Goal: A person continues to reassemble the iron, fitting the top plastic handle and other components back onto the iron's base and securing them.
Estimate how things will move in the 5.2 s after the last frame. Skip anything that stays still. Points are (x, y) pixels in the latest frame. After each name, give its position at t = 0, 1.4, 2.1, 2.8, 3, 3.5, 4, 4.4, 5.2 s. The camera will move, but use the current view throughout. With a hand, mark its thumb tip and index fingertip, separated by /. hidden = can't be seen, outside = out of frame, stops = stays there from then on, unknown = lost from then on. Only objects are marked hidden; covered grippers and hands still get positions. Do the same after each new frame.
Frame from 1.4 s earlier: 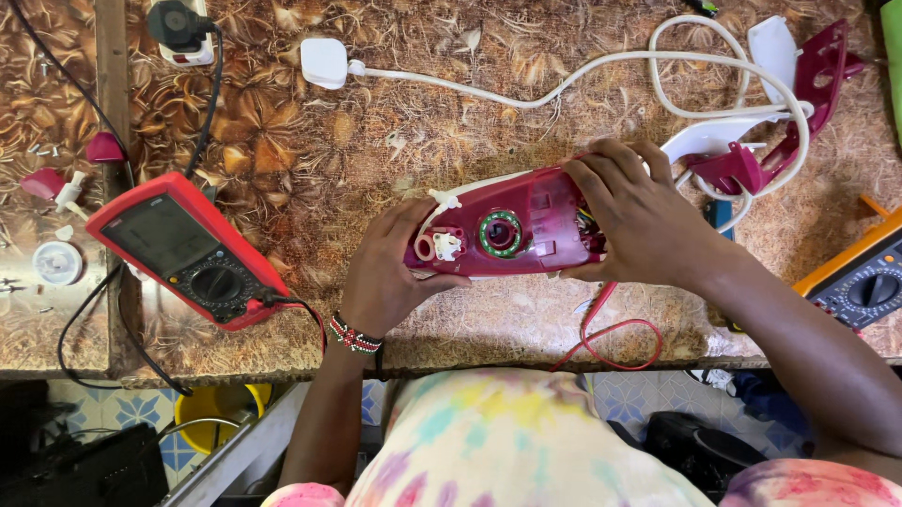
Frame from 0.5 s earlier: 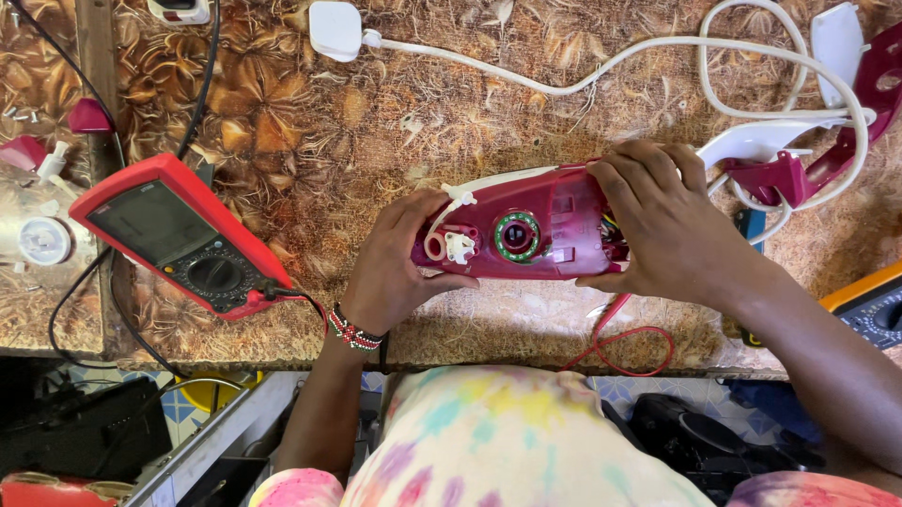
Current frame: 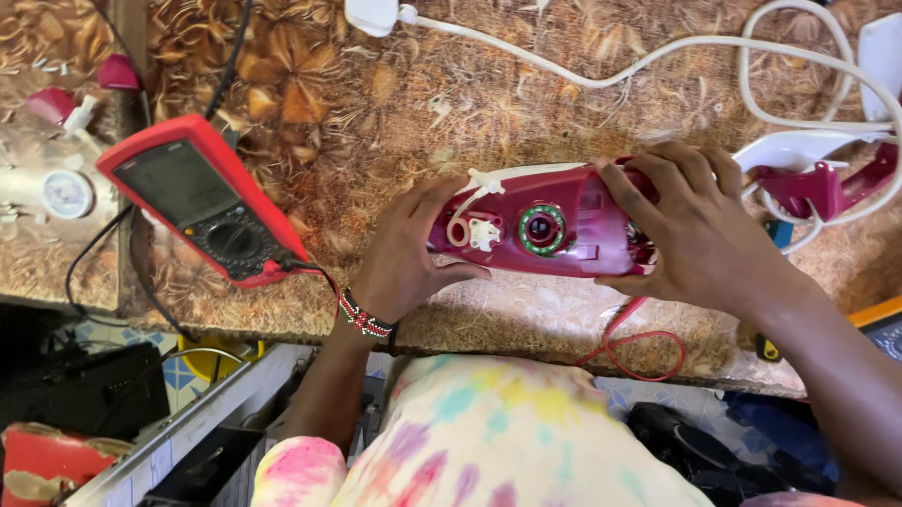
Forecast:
magenta iron water tank housing: (550, 223) (532, 226) (548, 241) (551, 241) (545, 247) (557, 240) (535, 256) (542, 233) (543, 237)
left hand: (493, 286)/(467, 187) (456, 267)/(437, 202) (426, 267)/(426, 204) (430, 245)/(443, 201) (421, 247)/(439, 203) (413, 233)/(429, 213) (419, 280)/(420, 219) (467, 279)/(446, 210) (467, 285)/(456, 212)
right hand: (600, 293)/(607, 175) (596, 306)/(576, 185) (628, 308)/(598, 180) (630, 297)/(593, 172) (624, 308)/(584, 171) (631, 289)/(581, 182) (630, 307)/(581, 193) (593, 307)/(589, 188) (601, 311)/(586, 182)

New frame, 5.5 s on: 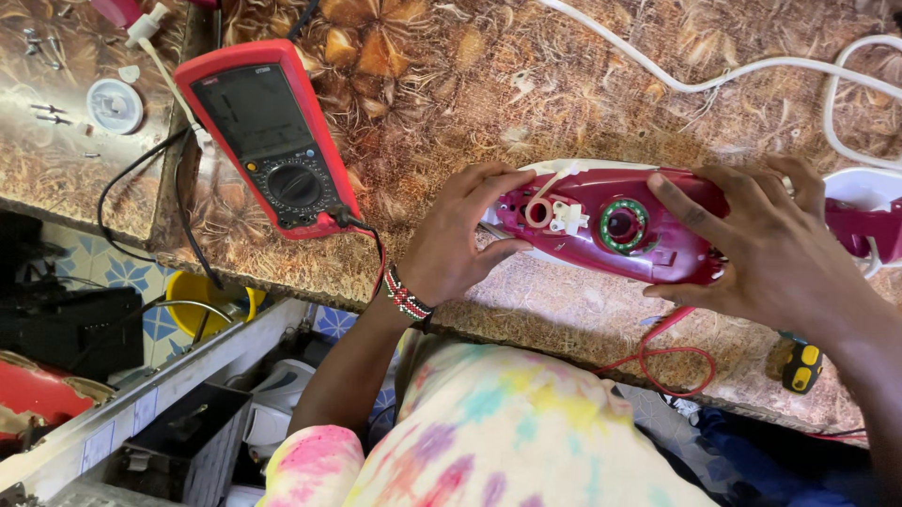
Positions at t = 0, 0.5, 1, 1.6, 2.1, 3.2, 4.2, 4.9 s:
magenta iron water tank housing: (617, 225) (612, 222) (619, 213) (621, 211) (619, 213) (634, 230) (632, 241) (612, 220)
left hand: (534, 251)/(531, 183) (550, 262)/(540, 179) (555, 251)/(545, 175) (564, 253)/(552, 173) (564, 236)/(560, 166) (606, 279)/(605, 215) (575, 321)/(591, 297) (543, 268)/(513, 169)
right hand: (667, 317)/(661, 189) (663, 314)/(656, 187) (652, 303)/(655, 174) (641, 300)/(639, 170) (631, 294)/(644, 171) (645, 305)/(700, 178) (647, 317)/(691, 179) (628, 301)/(657, 173)

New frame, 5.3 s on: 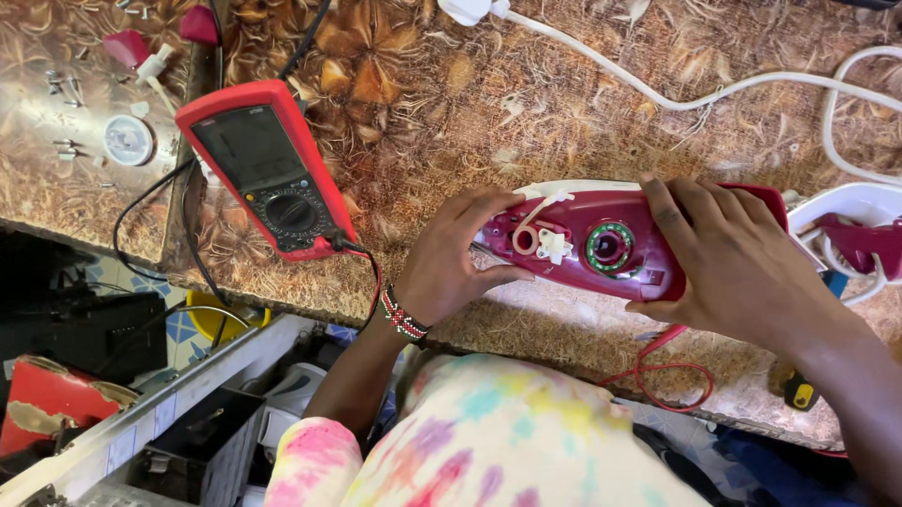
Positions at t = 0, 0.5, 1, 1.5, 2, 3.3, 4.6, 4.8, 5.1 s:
white iron base with soleplate: (585, 186) (585, 186) (585, 186) (585, 186) (585, 186) (587, 182) (600, 197) stops
magenta iron rear cover: (764, 204) (764, 204) (764, 204) (764, 204) (764, 204) (764, 204) (758, 238) (754, 243) (737, 239)
left hand: (533, 288)/(522, 204) (530, 283)/(523, 206) (520, 272)/(499, 186) (513, 254)/(502, 192) (517, 255)/(500, 188) (552, 286)/(540, 195) (544, 292)/(549, 204) stops
right hand: (630, 323)/(652, 189) (637, 332)/(630, 190) (637, 330)/(614, 205) (626, 317)/(614, 207) (625, 323)/(618, 208) (584, 305)/(601, 195) (738, 297)/(810, 282) (741, 307)/(810, 300) (721, 304)/(797, 287)

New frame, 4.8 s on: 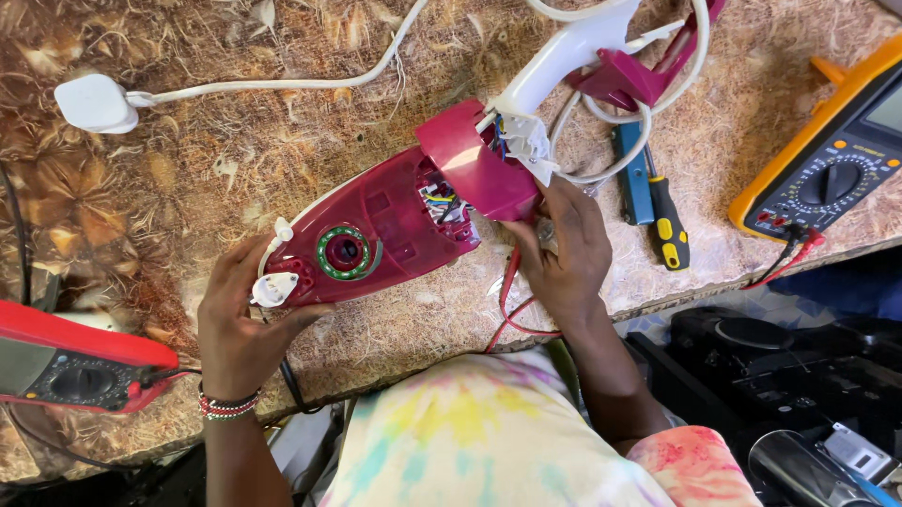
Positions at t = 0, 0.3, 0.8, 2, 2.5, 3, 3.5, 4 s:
magenta iron water tank housing: (374, 232) (371, 230) (361, 236) hidden hidden (486, 137) (352, 233) (346, 230)
white iron base with soleplate: (317, 206) (317, 205) (376, 291) (348, 300) (335, 289) (331, 283) (247, 338) (247, 338)
magenta iron rear cover: (476, 162) (476, 161) (457, 127) hidden hidden hidden hidden (416, 220)
left hand: (331, 319)/(275, 244) (331, 317)/(276, 241) (336, 315)/(268, 238) (329, 277)/(315, 250) (356, 298)/(240, 278) (356, 285)/(248, 279) (398, 283)/(388, 271) (425, 269)/(430, 268)
right hand: (507, 226)/(548, 187) (502, 229)/(549, 174) (434, 299)/(361, 194) unknown

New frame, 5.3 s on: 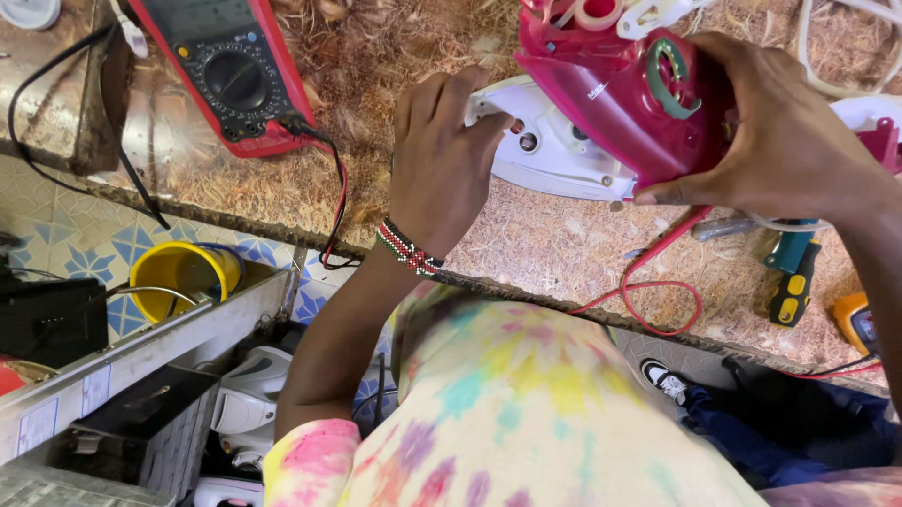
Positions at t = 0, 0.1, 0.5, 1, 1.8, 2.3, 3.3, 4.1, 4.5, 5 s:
magenta iron water tank housing: (641, 96) (641, 90) (637, 99) (613, 102) (619, 64) (634, 78) (641, 86) stops
white iron base with soleplate: (557, 148) (564, 137) (578, 134) (576, 143) (582, 138) (579, 139) (580, 128) (562, 131) stops
clear-handled tester screwdriver: (724, 228) (724, 228) (724, 228) hidden hidden hidden (858, 283) (591, 163) (586, 176) (593, 185)
left hand: (509, 136)/(507, 132) (522, 141)/(508, 132) (527, 130)/(515, 129) (527, 126)/(524, 126) (513, 128)/(511, 130) (529, 135)/(517, 140) (516, 121)/(522, 105) (516, 127)/(523, 128) (523, 129)/(518, 124) (515, 128)/(524, 127)
right hand: (650, 214)/(689, 44) (651, 209)/(699, 43) (652, 200)/(724, 37) (652, 200)/(736, 42) (625, 173)/(739, 42) (637, 152)/(732, 60) (870, 278)/(847, 284) (615, 194)/(618, 177) (608, 203)/(596, 178) (609, 211)/(606, 186)

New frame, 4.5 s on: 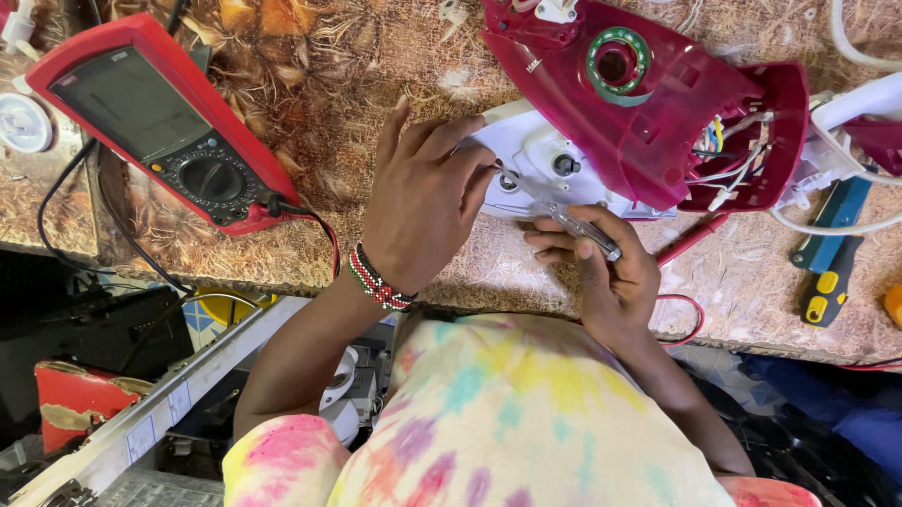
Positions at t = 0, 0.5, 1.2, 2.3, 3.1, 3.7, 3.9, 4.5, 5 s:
white iron base with soleplate: (543, 166) (541, 166) (536, 170) (536, 170) (536, 170) (536, 170) (536, 170) (495, 155) (495, 156)
clear-handled tester screwdriver: (567, 217) (574, 226) (610, 258) (513, 279) hidden hidden hidden (490, 258) (490, 258)
small red rubber seal: (498, 163) (498, 167) (485, 160) (512, 261) (515, 258) (516, 267) (501, 255) (485, 172) (485, 172)
left hand: (494, 176)/(488, 172) (486, 176)/(496, 172) (485, 174)/(475, 162) (500, 276)/(513, 257) (504, 276)/(510, 249) (496, 283)/(492, 253) (476, 273)/(468, 241) (441, 213)/(418, 174) (436, 210)/(421, 176)
right hand: (587, 252)/(577, 218) (589, 261)/(588, 228) (626, 282)/(615, 256) (543, 274)/(539, 264) (524, 273)/(528, 247) (531, 277)/(520, 269) (517, 265)/(516, 247) (481, 184)/(490, 171) (484, 177)/(498, 172)

